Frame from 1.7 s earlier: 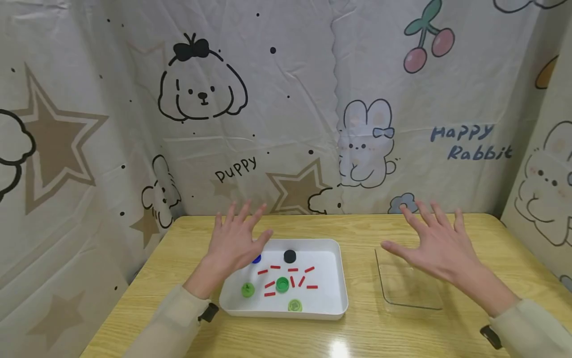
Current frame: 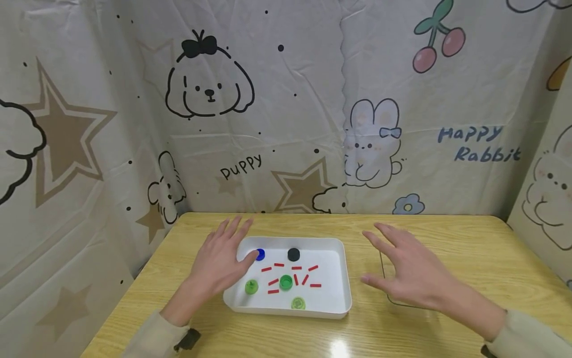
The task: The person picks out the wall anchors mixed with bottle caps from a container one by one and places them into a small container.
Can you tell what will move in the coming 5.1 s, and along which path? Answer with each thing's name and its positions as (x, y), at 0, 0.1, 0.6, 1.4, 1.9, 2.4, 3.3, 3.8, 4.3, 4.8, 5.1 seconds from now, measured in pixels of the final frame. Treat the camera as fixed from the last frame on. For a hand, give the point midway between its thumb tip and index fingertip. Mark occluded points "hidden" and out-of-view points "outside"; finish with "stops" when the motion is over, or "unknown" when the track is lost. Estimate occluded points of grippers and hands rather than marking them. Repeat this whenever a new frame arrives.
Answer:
left hand: (255, 233) (253, 235) (244, 239) (241, 253) (239, 263) stops
right hand: (359, 250) (355, 252) (338, 260) (321, 265) (319, 264) (318, 263) (316, 262) (315, 264) stops

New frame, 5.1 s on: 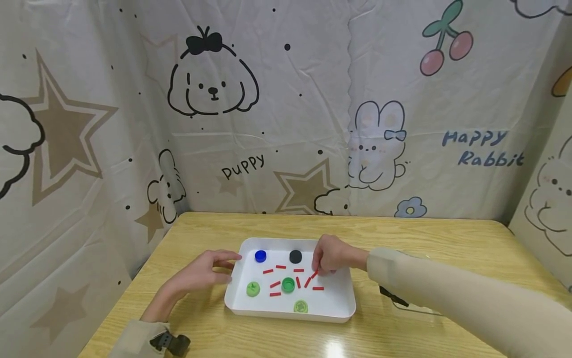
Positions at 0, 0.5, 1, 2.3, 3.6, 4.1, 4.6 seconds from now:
red wall anchor: (315, 273) (315, 268) (318, 262) (355, 255) (397, 257) (401, 260) (401, 262)
right hand: (316, 269) (319, 264) (320, 260) (357, 255) (399, 258) stops

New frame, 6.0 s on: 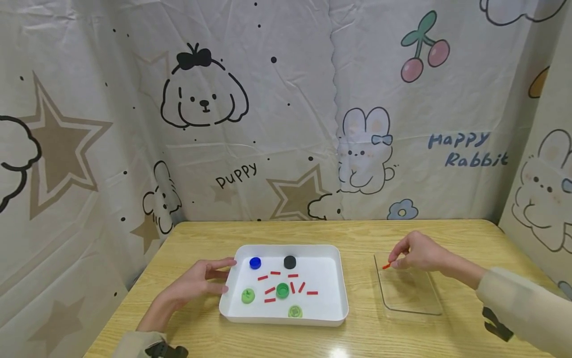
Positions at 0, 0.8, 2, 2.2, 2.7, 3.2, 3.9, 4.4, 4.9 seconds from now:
right hand: (389, 263) (369, 257) (327, 268) (324, 271) (318, 275) (316, 285) stops

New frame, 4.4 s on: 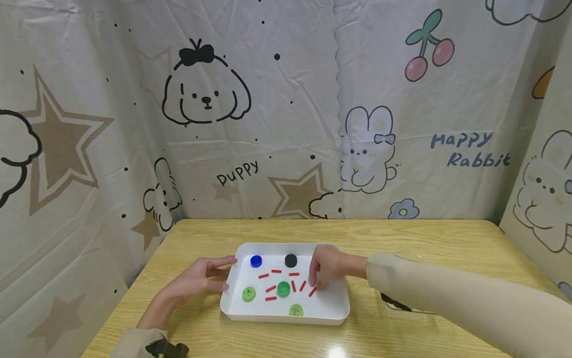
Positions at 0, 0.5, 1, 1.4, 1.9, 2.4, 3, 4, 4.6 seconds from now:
red wall anchor: (313, 291) (312, 292) (312, 292) (310, 293) (308, 292) (310, 294) (306, 287) (324, 269) (347, 262)
right hand: (315, 284) (313, 284) (312, 284) (312, 285) (312, 284) (311, 287) (312, 281) (328, 266) (349, 260)

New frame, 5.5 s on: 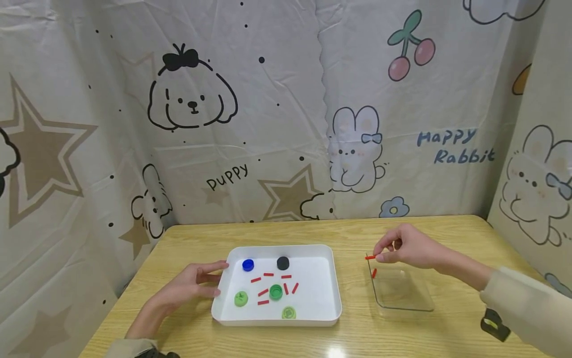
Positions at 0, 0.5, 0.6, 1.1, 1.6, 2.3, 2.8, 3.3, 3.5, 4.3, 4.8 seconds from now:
red wall anchor: (371, 258) (382, 265) (383, 265) (382, 266) (382, 267) (381, 266) (384, 272) (384, 272) (384, 272) (384, 272) hidden
right hand: (372, 256) (383, 263) (384, 263) (384, 264) (384, 264) (382, 264) (383, 260) (365, 260) (352, 261) (320, 269) (307, 275)

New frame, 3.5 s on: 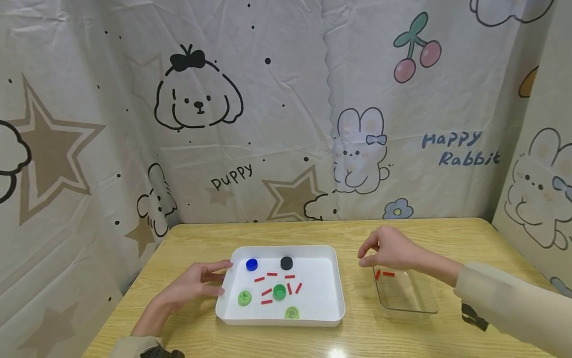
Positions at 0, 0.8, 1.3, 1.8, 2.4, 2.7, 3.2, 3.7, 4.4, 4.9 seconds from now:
right hand: (356, 261) (324, 269) (311, 275) (301, 279) (301, 282) (300, 280) (299, 277) (298, 279) (296, 285) (294, 287)

